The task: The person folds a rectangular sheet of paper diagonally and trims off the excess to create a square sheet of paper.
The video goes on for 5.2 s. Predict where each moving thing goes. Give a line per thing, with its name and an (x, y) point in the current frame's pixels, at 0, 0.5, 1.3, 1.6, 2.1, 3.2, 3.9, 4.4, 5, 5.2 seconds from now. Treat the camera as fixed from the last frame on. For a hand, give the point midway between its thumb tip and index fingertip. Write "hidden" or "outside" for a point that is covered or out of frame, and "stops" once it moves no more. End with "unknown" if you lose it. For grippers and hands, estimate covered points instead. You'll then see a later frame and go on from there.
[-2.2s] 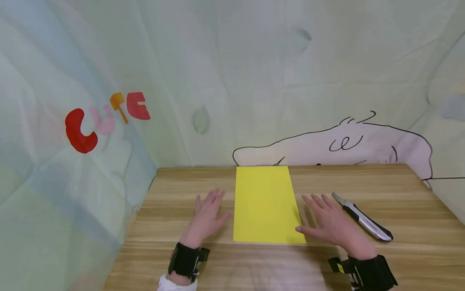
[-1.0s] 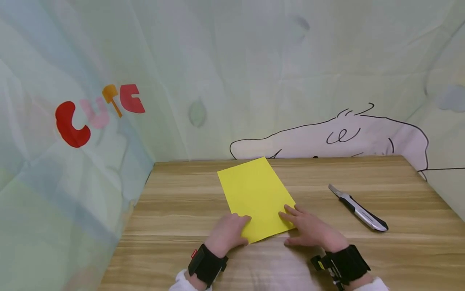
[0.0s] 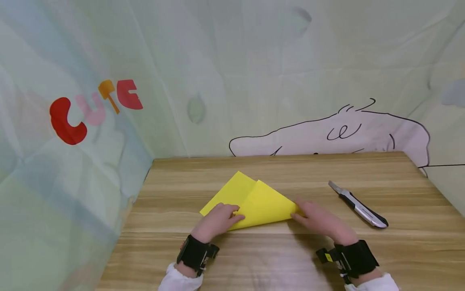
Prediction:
left hand: (246, 218) (250, 202) (251, 214) (250, 213) (248, 213) (248, 214) (248, 213) (249, 213) (268, 231) (269, 234)
right hand: (294, 210) (276, 216) (269, 222) (272, 222) (272, 224) (272, 226) (273, 225) (275, 224) stops

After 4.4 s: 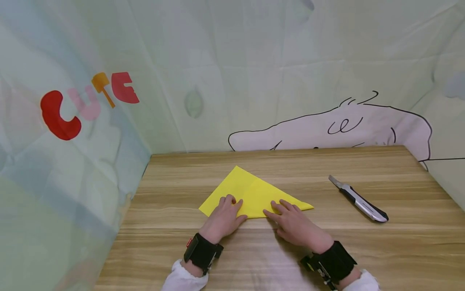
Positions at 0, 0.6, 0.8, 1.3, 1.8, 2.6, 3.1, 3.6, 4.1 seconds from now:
left hand: (249, 209) (268, 227) (270, 230) (269, 229) (270, 233) stops
right hand: (276, 220) (276, 219) (276, 218) (275, 218) (276, 219) (276, 221) (279, 223) (299, 216) (315, 214)

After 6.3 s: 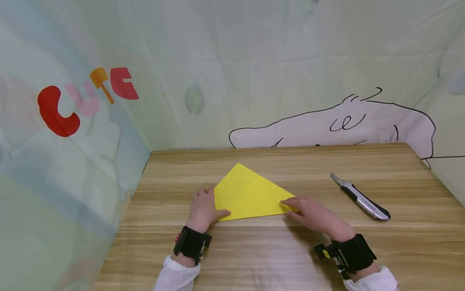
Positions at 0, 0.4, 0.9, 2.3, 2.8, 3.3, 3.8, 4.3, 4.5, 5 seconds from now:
yellow sheet of paper: (250, 196) (250, 196) (253, 194) (279, 190) (285, 194) (285, 195) (275, 197) (271, 208) (270, 212) (270, 214)
left hand: (228, 200) (228, 202) (236, 199) (245, 183) (239, 183) (240, 182) (239, 185) (258, 195) (269, 202) (267, 206)
right hand: (288, 207) (288, 207) (288, 206) (311, 176) (312, 177) (318, 178) (320, 181) (299, 196) (288, 206) (283, 210)

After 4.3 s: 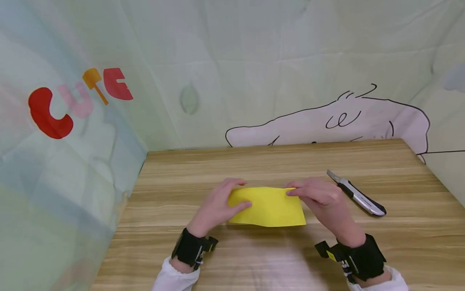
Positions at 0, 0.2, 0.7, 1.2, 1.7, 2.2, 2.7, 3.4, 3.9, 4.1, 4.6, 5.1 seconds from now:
yellow sheet of paper: (267, 206) (267, 210) (267, 213) (272, 217) (276, 204) (276, 203) (281, 205) (277, 206) (279, 210) (278, 209) (275, 206) (277, 212)
left hand: (255, 194) (266, 200) (264, 204) (267, 206) (263, 203) (260, 200) (259, 198) (261, 199) (265, 203) (263, 208) (272, 209) (273, 214)
right hand: (295, 194) (284, 204) (279, 208) (290, 201) (297, 192) (295, 191) (302, 180) (289, 188) (293, 188) (292, 187) (288, 191) (289, 192)

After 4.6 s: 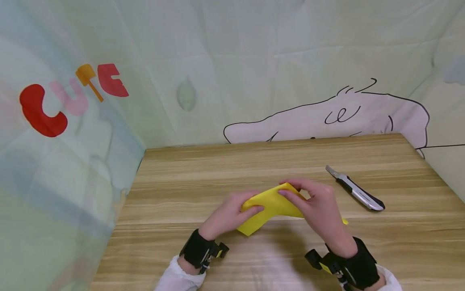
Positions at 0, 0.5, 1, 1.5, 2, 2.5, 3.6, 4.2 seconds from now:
left hand: (270, 206) (271, 212) (271, 214) (272, 215) (270, 211) (252, 192) (251, 193) (266, 205)
right hand: (286, 189) (287, 189) (288, 190) (288, 190) (290, 190) (304, 179) (294, 191) (274, 208)

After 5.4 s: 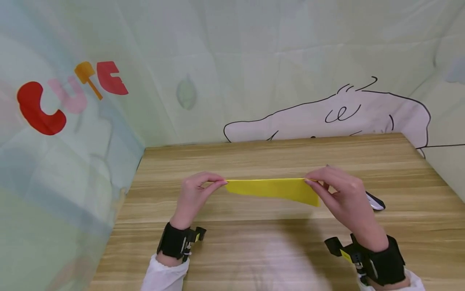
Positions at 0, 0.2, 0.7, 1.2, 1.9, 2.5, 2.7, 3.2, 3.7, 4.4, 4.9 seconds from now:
yellow sheet of paper: (272, 188) (272, 188) (271, 189) (273, 189) (263, 195) (261, 189) (262, 187) (264, 187) (265, 184) (276, 172) (271, 186)
left hand: (230, 183) (229, 183) (229, 181) (230, 182) (252, 198) (235, 188) (227, 183) (222, 179) (217, 173) (220, 171) (244, 187)
right hand: (311, 183) (312, 183) (311, 183) (313, 180) (279, 206) (296, 191) (303, 186) (303, 187) (304, 180) (312, 165) (301, 176)

